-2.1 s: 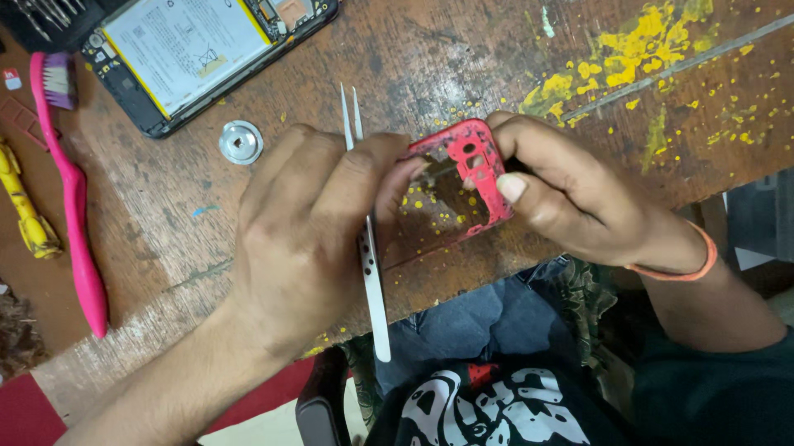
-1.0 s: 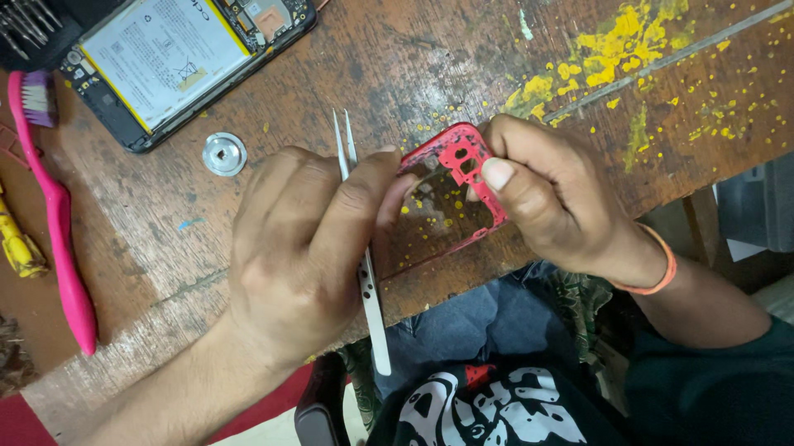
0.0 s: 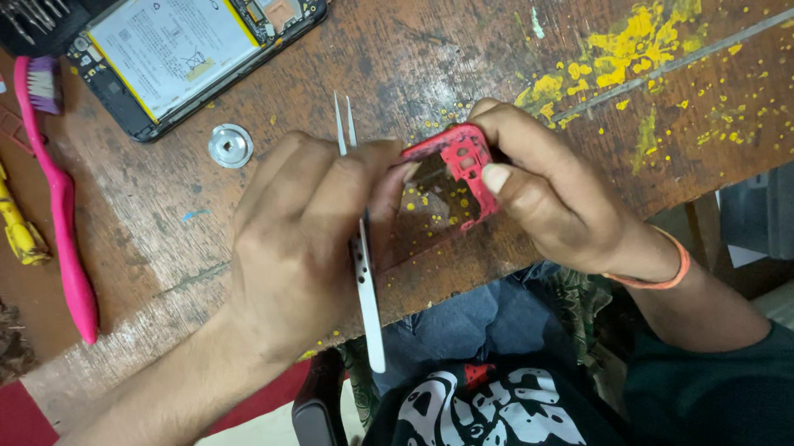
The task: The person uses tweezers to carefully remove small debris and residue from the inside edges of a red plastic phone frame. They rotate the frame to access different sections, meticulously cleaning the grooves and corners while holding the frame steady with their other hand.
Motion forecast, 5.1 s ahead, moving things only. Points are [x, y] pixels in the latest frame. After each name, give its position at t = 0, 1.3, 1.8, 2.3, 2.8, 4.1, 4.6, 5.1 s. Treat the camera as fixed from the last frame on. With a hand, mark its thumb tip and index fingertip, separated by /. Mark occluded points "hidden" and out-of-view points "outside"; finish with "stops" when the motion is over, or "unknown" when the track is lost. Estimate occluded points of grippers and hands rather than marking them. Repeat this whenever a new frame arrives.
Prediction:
red plastic phone frame: [428, 198] [439, 210] [437, 203] [436, 205] [450, 208] [410, 189] [401, 182] [401, 188]
metal tweezers: [359, 233] [372, 250] [363, 242] [371, 252] [375, 246] [352, 227] stops
left hand: [403, 168]/[394, 147] [424, 190]/[406, 166] [406, 185]/[398, 156] [418, 188]/[403, 161] [410, 190]/[401, 157] [383, 209]/[364, 135] [376, 174]/[359, 132] [377, 177]/[359, 148]
right hand: [492, 174]/[459, 160] [507, 171]/[478, 185] [502, 191]/[469, 179] [498, 177]/[479, 182] [550, 185]/[491, 194] [457, 169]/[463, 143] [453, 153]/[465, 138] [451, 142]/[474, 149]

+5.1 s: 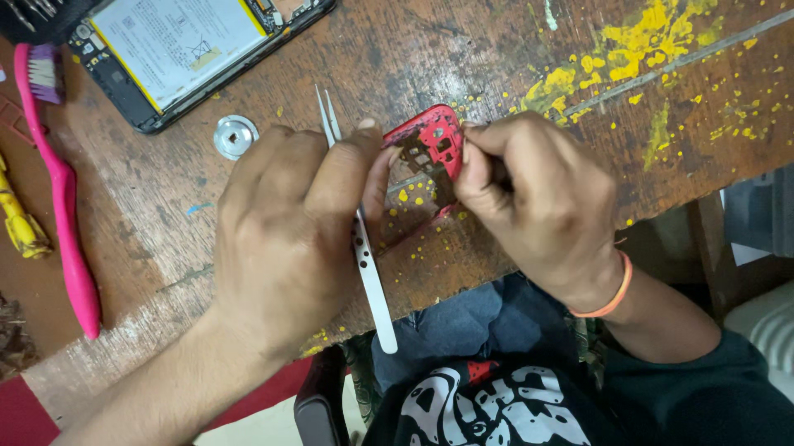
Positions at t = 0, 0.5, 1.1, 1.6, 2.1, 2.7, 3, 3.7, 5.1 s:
red plastic phone frame: [409, 180] [418, 183] [454, 125] [459, 103] [467, 82] [467, 69] [458, 174] [359, 203] [343, 197]
metal tweezers: [356, 221] [343, 219] [262, 204] [228, 221] [227, 226] [212, 215] [227, 247] [201, 202] [226, 202]
left hand: [387, 168]/[370, 137] [378, 155]/[364, 135] [367, 142]/[332, 89] [347, 172]/[319, 92] [333, 182]/[308, 77] [307, 146]/[321, 121] [317, 161]/[326, 113] [284, 117]/[304, 91] [300, 125]/[311, 92]
right hand: [460, 135]/[483, 143] [521, 123]/[507, 128] [612, 83]/[590, 60] [615, 87]/[599, 77] [625, 88]/[602, 68] [591, 110]/[589, 64] [551, 110]/[572, 17] [374, 92]/[356, 67] [380, 126]/[399, 103]

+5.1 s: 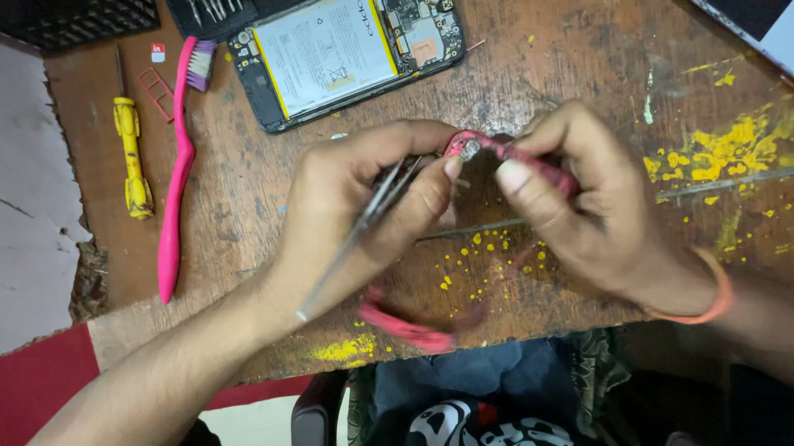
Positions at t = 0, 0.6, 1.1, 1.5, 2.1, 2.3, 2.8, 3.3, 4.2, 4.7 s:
red plastic phone frame: [462, 238] [432, 264] [431, 259] stops
metal tweezers: [366, 223] [398, 263] [423, 266] [423, 264] [425, 254] stops
left hand: [456, 173]/[465, 144] [464, 212]/[452, 182] [486, 231]/[461, 229] [485, 242]/[468, 237] [490, 216]/[470, 215] [485, 217]/[465, 218] [488, 219]/[468, 218] [480, 216]/[464, 215] [484, 223]/[464, 224] [486, 226]/[468, 221]
right hand: [508, 183]/[523, 164] [537, 287]/[490, 172] [551, 285]/[508, 168] [548, 283]/[515, 168] [543, 282]/[510, 167] stops

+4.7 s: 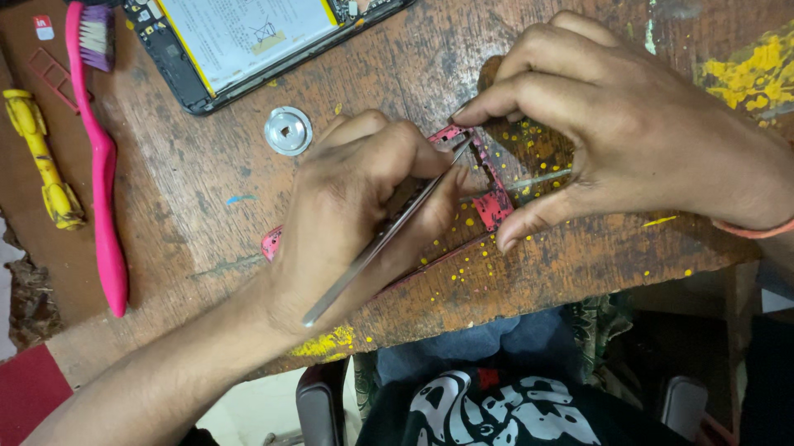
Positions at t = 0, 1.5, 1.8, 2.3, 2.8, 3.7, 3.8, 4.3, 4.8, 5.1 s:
metal tweezers: [388, 233] [383, 230] [385, 235] [380, 237] [384, 235] [370, 213] [368, 210] [362, 196] [357, 191] [363, 196]
left hand: [454, 191]/[432, 188] [460, 193]/[438, 190] [459, 191]/[434, 195] [458, 212]/[439, 204] [452, 204]/[430, 181] [453, 201]/[433, 177] [455, 201]/[429, 185] [455, 198]/[434, 177] stops

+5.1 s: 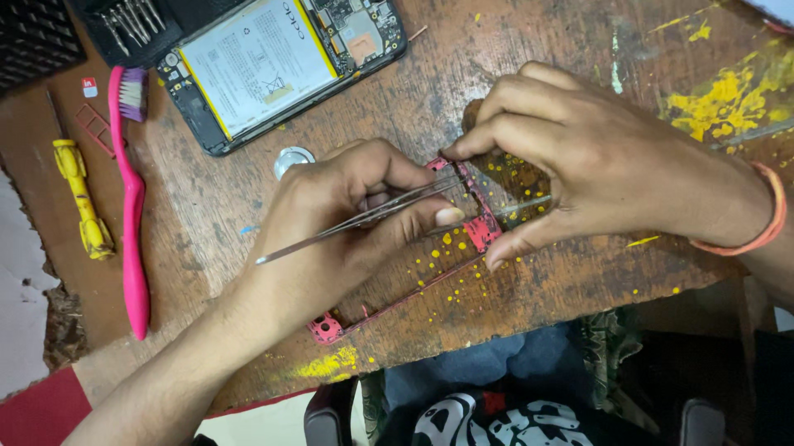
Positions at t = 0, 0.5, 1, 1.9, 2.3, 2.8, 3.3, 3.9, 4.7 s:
red plastic phone frame: [395, 251] [389, 250] [392, 251] [394, 255] [393, 254] [392, 253] [396, 250] [410, 266] [419, 292]
metal tweezers: [360, 219] [362, 234] [394, 274] [383, 264] [372, 264] [377, 256] [359, 251] [370, 173] [354, 190]
left hand: [443, 223]/[419, 199] [434, 216]/[418, 207] [447, 217]/[423, 212] [445, 233]/[428, 218] [444, 220]/[416, 207] [442, 233]/[426, 210] [420, 234]/[408, 208] [358, 216]/[376, 183] [467, 263]/[472, 209]
right hand: [505, 271]/[468, 155] [507, 270]/[465, 153] [509, 269]/[466, 152] [512, 269]/[467, 158] [510, 268]/[470, 157] [514, 266]/[469, 156] [514, 262]/[473, 155] [516, 261]/[453, 159] [553, 304]/[468, 173]

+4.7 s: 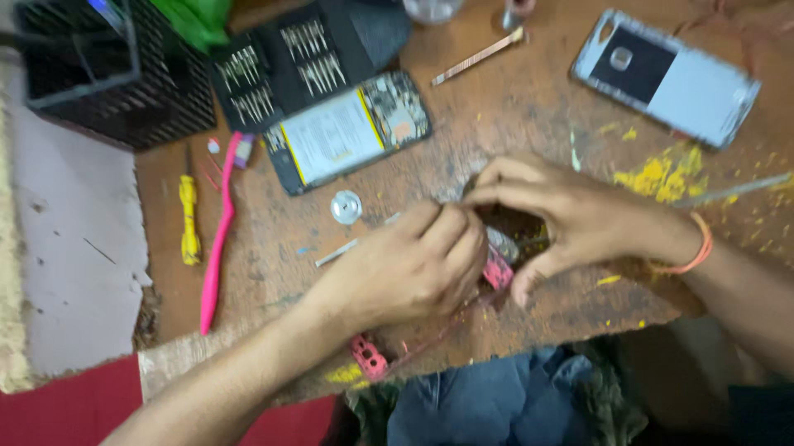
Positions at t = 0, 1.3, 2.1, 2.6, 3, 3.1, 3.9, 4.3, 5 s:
left hand: [458, 269]/[461, 228] [444, 254]/[446, 232] [439, 271]/[441, 256] [448, 255]/[462, 231] [450, 252]/[452, 240] [452, 250]/[450, 241] [462, 257]/[464, 240] [451, 254]/[460, 232] [467, 263]/[462, 240]
right hand: [524, 311]/[460, 210] [504, 315]/[452, 212] [504, 312]/[449, 216] [508, 317]/[452, 218] [506, 319]/[447, 220] [504, 318]/[449, 220] [506, 321]/[452, 221] [506, 318]/[451, 223] [507, 320]/[465, 229]

